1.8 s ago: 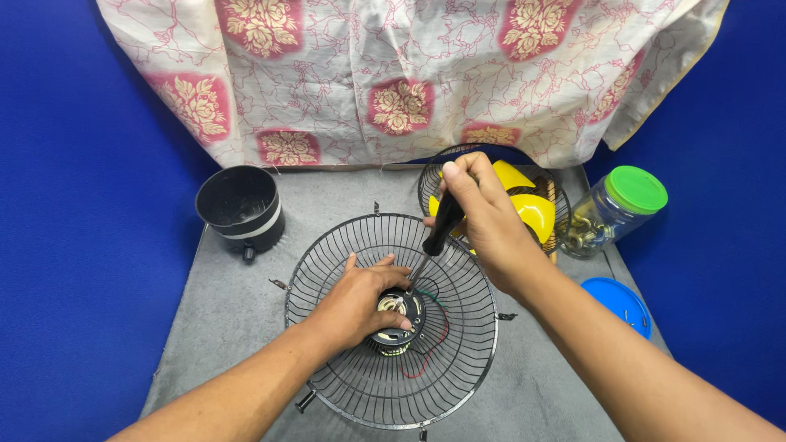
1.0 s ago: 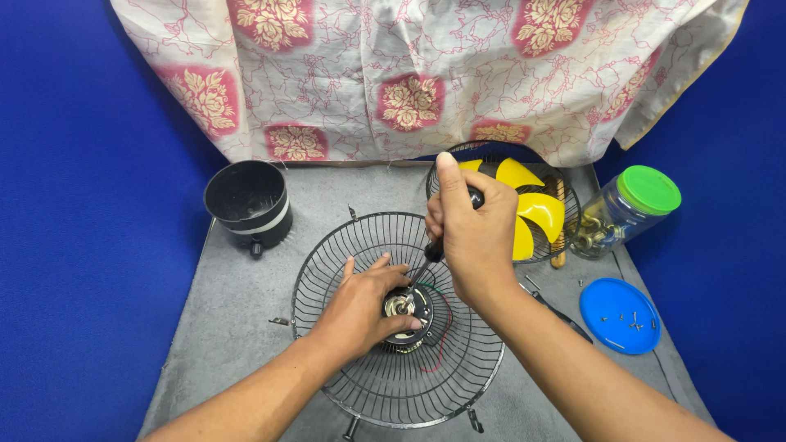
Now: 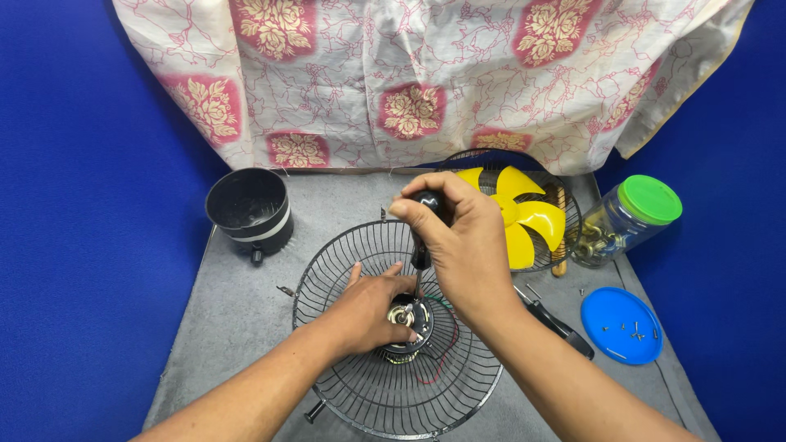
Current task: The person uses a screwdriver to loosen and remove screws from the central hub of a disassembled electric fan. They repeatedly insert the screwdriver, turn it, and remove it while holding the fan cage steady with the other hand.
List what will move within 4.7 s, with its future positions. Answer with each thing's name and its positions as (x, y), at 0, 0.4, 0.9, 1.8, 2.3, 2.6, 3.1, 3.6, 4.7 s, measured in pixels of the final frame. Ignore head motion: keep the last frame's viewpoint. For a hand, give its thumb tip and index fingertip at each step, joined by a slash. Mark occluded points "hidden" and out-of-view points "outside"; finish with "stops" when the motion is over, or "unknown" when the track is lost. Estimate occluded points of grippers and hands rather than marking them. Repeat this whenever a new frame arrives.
black-handled screwdriver: (422, 250) (441, 253) (434, 250) (439, 250) (437, 250) (451, 251) (441, 253) stops
right hand: (397, 206)/(406, 203) (443, 167)/(451, 219) (447, 177)/(435, 193) (444, 155)/(451, 210) (455, 161)/(441, 192) (469, 173)/(470, 199) (443, 162)/(452, 192) (448, 161)/(444, 221) (422, 227)/(430, 211)

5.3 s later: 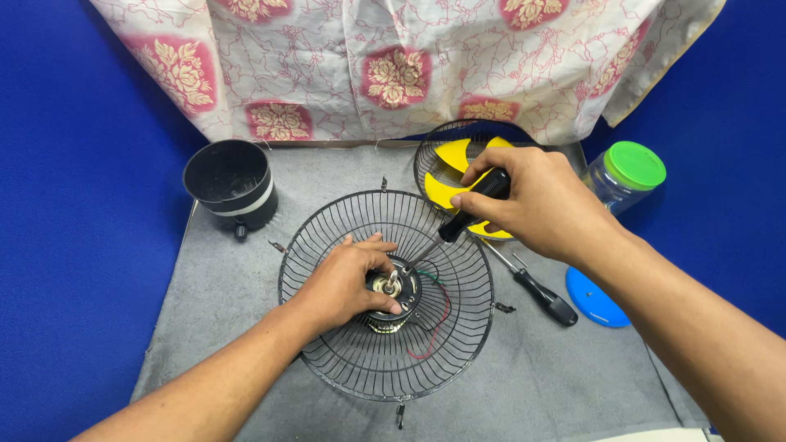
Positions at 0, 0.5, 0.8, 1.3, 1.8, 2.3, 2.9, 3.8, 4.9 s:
black-handled screwdriver: (456, 226) (437, 220) (434, 228) (439, 222) (435, 219) (436, 225) (460, 236) (487, 258) (466, 268)
left hand: (394, 316)/(392, 279) (396, 312)/(385, 287) (399, 311)/(386, 287) (398, 315)/(381, 293) (393, 325)/(387, 287) (396, 322)/(385, 288) (391, 320)/(396, 275) (303, 238)/(307, 236) (402, 288)/(394, 265)
right hand: (462, 205)/(477, 183) (426, 193)/(455, 159) (430, 213)/(446, 183) (428, 202)/(462, 169) (419, 195)/(456, 161) (430, 203)/(454, 179) (455, 225)/(458, 206) (474, 285)/(478, 281) (470, 292)/(478, 284)

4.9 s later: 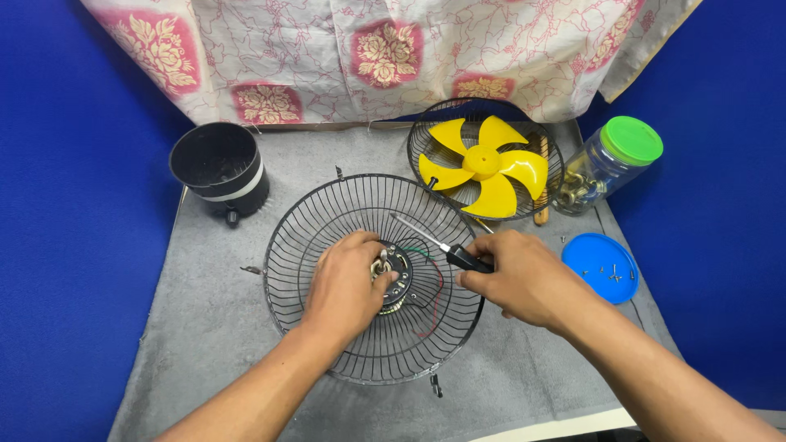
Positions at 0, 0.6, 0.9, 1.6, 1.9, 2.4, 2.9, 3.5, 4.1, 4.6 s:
black-handled screwdriver: (459, 255) (471, 288) (474, 285) (475, 274) (477, 268) (476, 270) (485, 279) (492, 294) stops
black wire fan cage with motor hub: (377, 277) (381, 272) (374, 264) (383, 267) (384, 265) (378, 261) (389, 262) (397, 264) stops
left hand: (393, 276)/(384, 253) (383, 267)/(386, 264) (375, 255)/(378, 257) (369, 269)/(405, 245) (372, 269)/(401, 258) (373, 256)/(396, 246) (383, 261)/(397, 263) (382, 274)/(412, 261) (382, 268)/(415, 234) (407, 282)/(410, 264)
right hand: (463, 281)/(472, 272) (467, 304)/(474, 286) (477, 303)/(480, 285) (487, 286)/(485, 267) (503, 275)/(484, 260) (484, 269)/(475, 275) (494, 270)/(487, 287) (496, 299)/(498, 287) (512, 280)/(490, 287) (496, 286)/(497, 301)

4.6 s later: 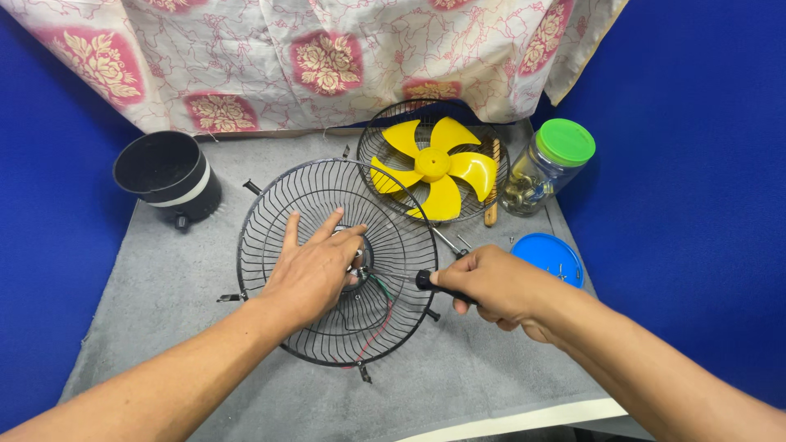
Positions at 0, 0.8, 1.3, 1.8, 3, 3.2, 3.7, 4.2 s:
black-handled screwdriver: (429, 281) (419, 280) (418, 277) (417, 269) (428, 286) (434, 293) (427, 292) (437, 292)
left hand: (351, 279)/(354, 262) (343, 278)/(348, 229) (337, 273)/(331, 256) (336, 275)/(341, 245) (354, 280)/(356, 254) stops
right hand: (429, 278)/(434, 294) (426, 267)/(431, 295) (421, 274)/(442, 291) (427, 274)/(434, 280) (434, 287)/(425, 278) (449, 289)/(440, 306) (444, 317)/(430, 287) (448, 287)/(442, 299)

